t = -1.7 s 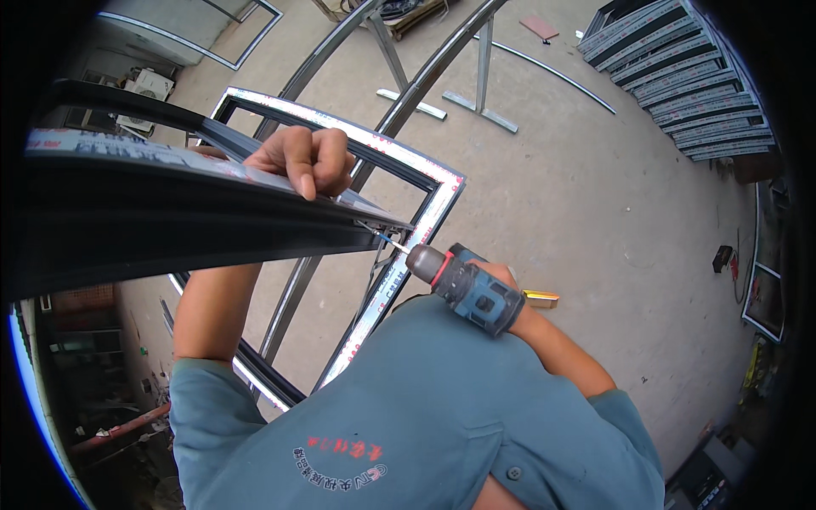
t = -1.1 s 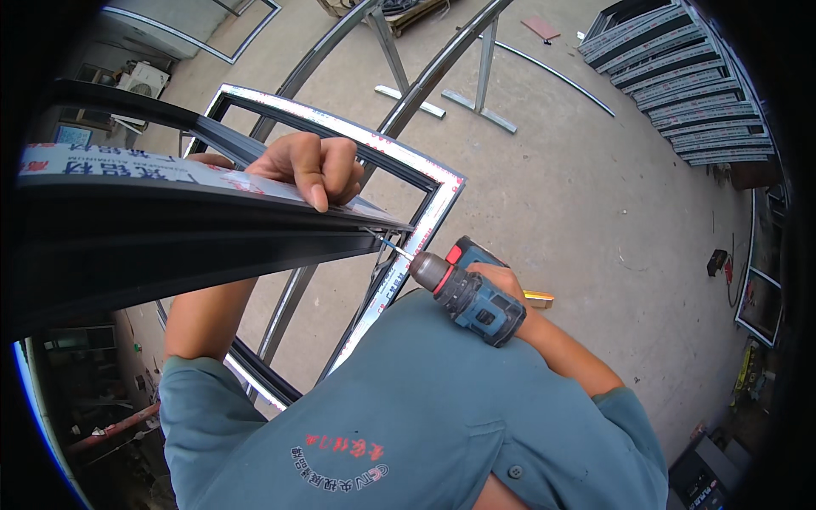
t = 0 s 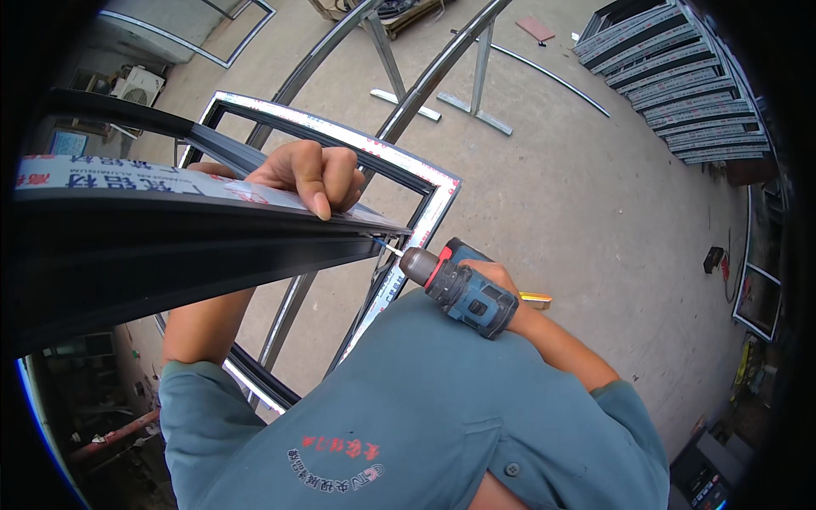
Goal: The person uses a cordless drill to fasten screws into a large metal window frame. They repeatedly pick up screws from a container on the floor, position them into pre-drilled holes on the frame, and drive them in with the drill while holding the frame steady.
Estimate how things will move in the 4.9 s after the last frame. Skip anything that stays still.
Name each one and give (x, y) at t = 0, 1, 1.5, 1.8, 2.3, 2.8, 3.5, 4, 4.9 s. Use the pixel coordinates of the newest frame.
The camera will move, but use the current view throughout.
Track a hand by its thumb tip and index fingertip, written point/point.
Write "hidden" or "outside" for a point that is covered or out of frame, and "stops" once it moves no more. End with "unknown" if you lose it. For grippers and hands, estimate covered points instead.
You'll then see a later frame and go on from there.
blue cordless drill with red ring: (464, 291) (462, 279) (475, 266) (524, 271) (584, 293) (574, 323) (568, 309) (568, 290) (580, 292)
black metal window sash with printed film: (217, 223) (210, 221) (258, 108) (417, 153) (459, 213) (471, 244) (464, 223) (432, 173) (253, 181)
left hand: (246, 223)/(307, 219) (254, 221)/(312, 218) (319, 138)/(332, 150) (287, 219)/(307, 231) (401, 263)/(360, 232) (403, 265)/(371, 232) (396, 266)/(364, 235) (383, 280)/(346, 255) (144, 218)/(183, 160)
right hand: (453, 301)/(452, 284) (448, 291)/(445, 281) (452, 279)/(449, 266) (496, 280)/(502, 265) (570, 314)/(575, 304) (557, 338)/(563, 320) (551, 327)/(560, 315) (557, 307)/(562, 292) (568, 306)/(574, 299)

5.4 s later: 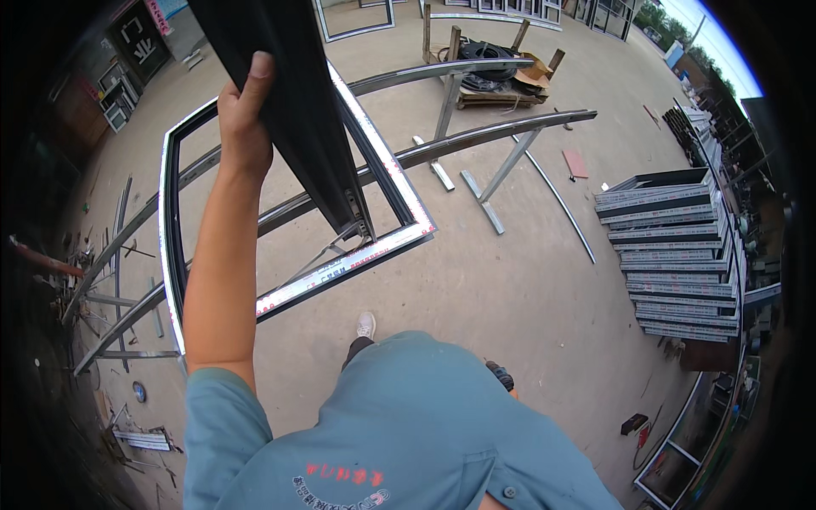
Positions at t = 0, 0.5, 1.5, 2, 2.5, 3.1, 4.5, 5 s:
blue cordless drill with red ring: (500, 375) (486, 352) (500, 365) (489, 347) (481, 372) (480, 408) (415, 484) (391, 487)
black metal window sash with printed film: (296, 102) (290, 103) (398, 281) stops
small bunch of screws: hidden hidden hidden (365, 347) (350, 349) hidden (362, 379) hidden
right hand: (481, 382)/(488, 379) (479, 366)/(487, 363) (483, 369)/(491, 366) (486, 366)/(494, 361) (476, 384)/(482, 380) (465, 411)/(477, 412) (402, 482)/(403, 489) (387, 488)/(394, 484)

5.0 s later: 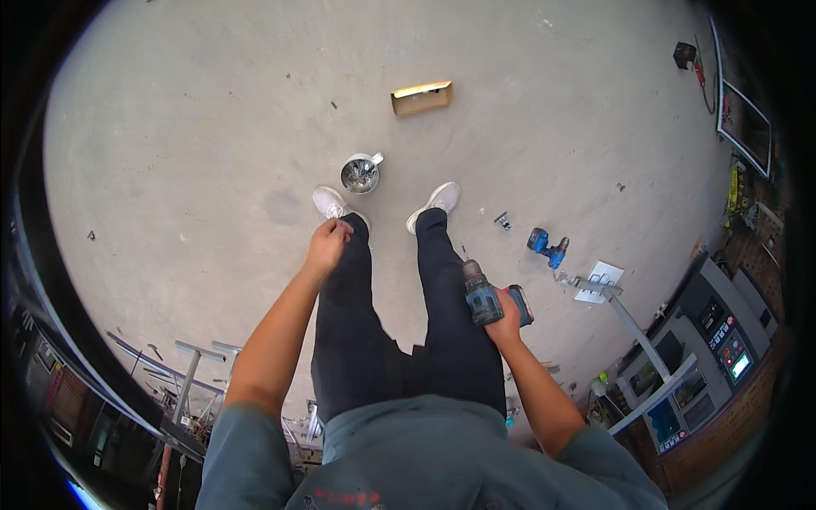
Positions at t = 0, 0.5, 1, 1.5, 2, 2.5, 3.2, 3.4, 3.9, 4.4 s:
blue cordless drill with red ring: (485, 297) (519, 337) (527, 342) (521, 333) (492, 308) (469, 280) (470, 283) (469, 285) (469, 276) (479, 251)
small bunch of screws: hidden hidden hidden (356, 183) hidden hidden hidden hidden hidden (334, 269)
left hand: (342, 229)/(350, 231) (363, 191)/(360, 189) (366, 186)/(358, 185) (361, 186)/(355, 182) (352, 221)/(350, 222) (344, 297)/(343, 293) (344, 298)/(341, 291) (345, 298)/(341, 290) (335, 288)/(334, 280) (336, 273)/(338, 266)
right hand: (481, 304)/(485, 290) (514, 325)/(510, 325) (509, 332)/(514, 334) (506, 325)/(511, 323) (481, 299)/(482, 294) (444, 271)/(444, 265) (453, 283)/(450, 276) (456, 287)/(453, 280) (464, 293)/(470, 285) (480, 260)/(485, 251)

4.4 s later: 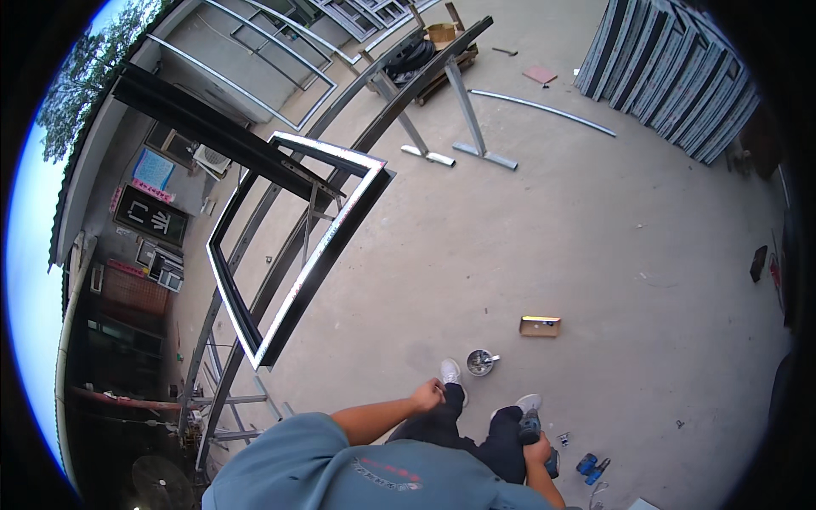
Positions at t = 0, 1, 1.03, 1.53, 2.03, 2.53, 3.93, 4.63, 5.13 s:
blue cordless drill with red ring: (530, 431) (611, 428) (613, 423) (622, 352) (657, 218) (657, 133) (556, 31) (442, 11) (398, 13)
small bunch of screws: (439, 390) (497, 312) (499, 306) (508, 167) hidden hidden hidden (420, 14) (390, 21)
left hand: (439, 392)/(441, 391) (491, 302)/(506, 300) (493, 294)/(508, 292) (509, 158)/(516, 163) (504, 97)/(508, 103) (545, 76)/(546, 79) (483, 14)/(483, 17) (417, 13)/(415, 17) (381, 21)/(382, 25)
right hand: (528, 437)/(535, 433) (594, 436)/(600, 443) (597, 430)/(603, 437) (608, 360)/(614, 370) (630, 265)/(637, 275) (655, 133)/(661, 141) (558, 34)/(561, 34) (445, 11)/(446, 13) (402, 11)/(399, 12)

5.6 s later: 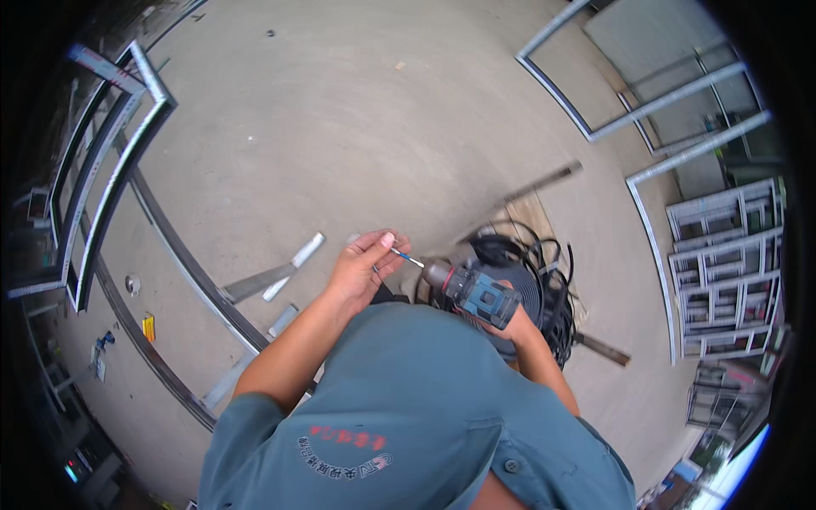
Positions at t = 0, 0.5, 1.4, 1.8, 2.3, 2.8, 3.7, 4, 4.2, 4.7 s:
blue cordless drill with red ring: (474, 292) (396, 167) (304, 6) outside (203, 8) (170, 30) (164, 41) stops
black metal window sash with printed film: (70, 178) (70, 178) (70, 178) (70, 178) (70, 178) (70, 178) (61, 137) stops
small bunch of screws: (376, 268) (291, 168) (224, 31) (188, 32) (163, 33) hidden hidden hidden hidden hidden
silver screw: hidden (297, 135) (218, 19) (178, 24) (148, 37) (118, 66) (109, 79) stops
left hand: (388, 238)/(397, 236) (299, 131)/(310, 134) (207, 33)/(218, 22) (175, 36)/(182, 29) (149, 39)/(156, 37) (102, 105)/(115, 94) unknown
right hand: (463, 313)/(464, 302) (396, 175)/(396, 167) (300, 14)/(293, 12) (244, 11)/(239, 8) (207, 10)/(202, 12) (173, 31)/(167, 33) (164, 42)/(157, 48) stops

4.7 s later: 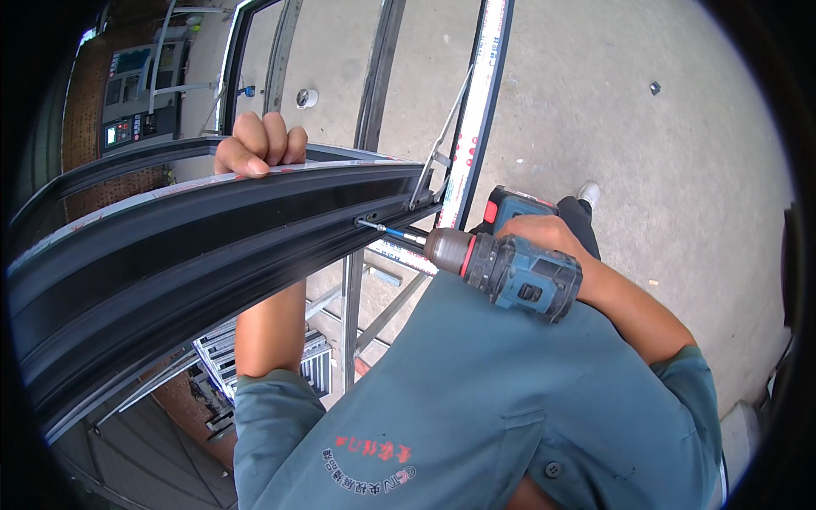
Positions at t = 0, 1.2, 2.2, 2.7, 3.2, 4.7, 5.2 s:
blue cordless drill with red ring: (513, 266) (513, 268) (498, 259) (498, 253) (526, 251) (591, 270) (528, 228)
black metal window sash with printed film: (223, 236) (232, 236) (225, 233) (226, 234) (231, 223) (233, 215) (233, 215)
left hand: (218, 216)/(258, 177) (212, 219)/(258, 182) (211, 217)/(262, 183) (221, 214)/(265, 178) (283, 210)/(292, 189) (477, 280)/(473, 257) (299, 237)/(328, 224)
right hand: (505, 272)/(501, 253) (508, 264)/(503, 250) (496, 255)/(488, 236) (500, 245)/(487, 222) (521, 255)/(507, 233) (600, 285)/(591, 265) (536, 247)/(529, 231)

